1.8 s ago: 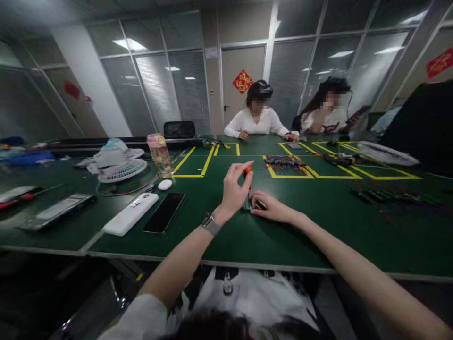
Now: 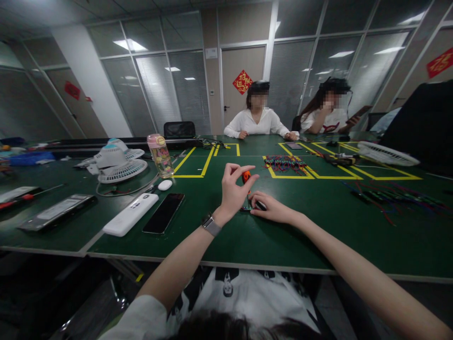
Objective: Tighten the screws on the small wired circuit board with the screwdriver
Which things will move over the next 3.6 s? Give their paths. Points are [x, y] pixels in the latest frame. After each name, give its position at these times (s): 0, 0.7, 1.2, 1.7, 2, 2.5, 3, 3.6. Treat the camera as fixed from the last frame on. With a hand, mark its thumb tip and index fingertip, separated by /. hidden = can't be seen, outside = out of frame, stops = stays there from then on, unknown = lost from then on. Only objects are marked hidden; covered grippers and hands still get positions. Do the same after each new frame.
left hand: [257, 175]/[254, 167] [245, 172]/[253, 161] [248, 172]/[255, 163] [247, 172]/[255, 163] [254, 173]/[255, 166] [258, 177]/[260, 166] [254, 174]/[258, 164] [248, 171]/[253, 161]

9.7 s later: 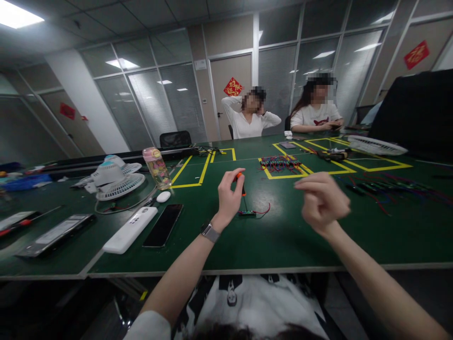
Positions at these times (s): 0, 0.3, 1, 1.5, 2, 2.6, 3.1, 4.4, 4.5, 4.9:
right hand: [295, 192]/[286, 189] [258, 218]/[250, 209] [249, 215]/[249, 215] stops

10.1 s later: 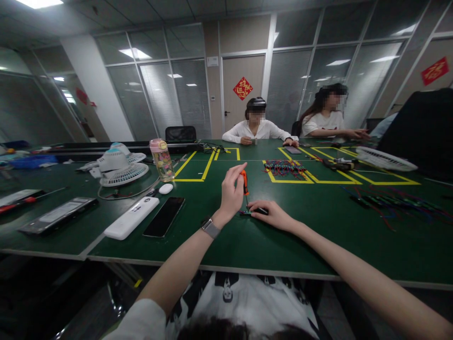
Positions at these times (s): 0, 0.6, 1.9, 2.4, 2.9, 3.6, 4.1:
left hand: [241, 174]/[249, 165] [244, 175]/[250, 165] [250, 177]/[252, 170] stops

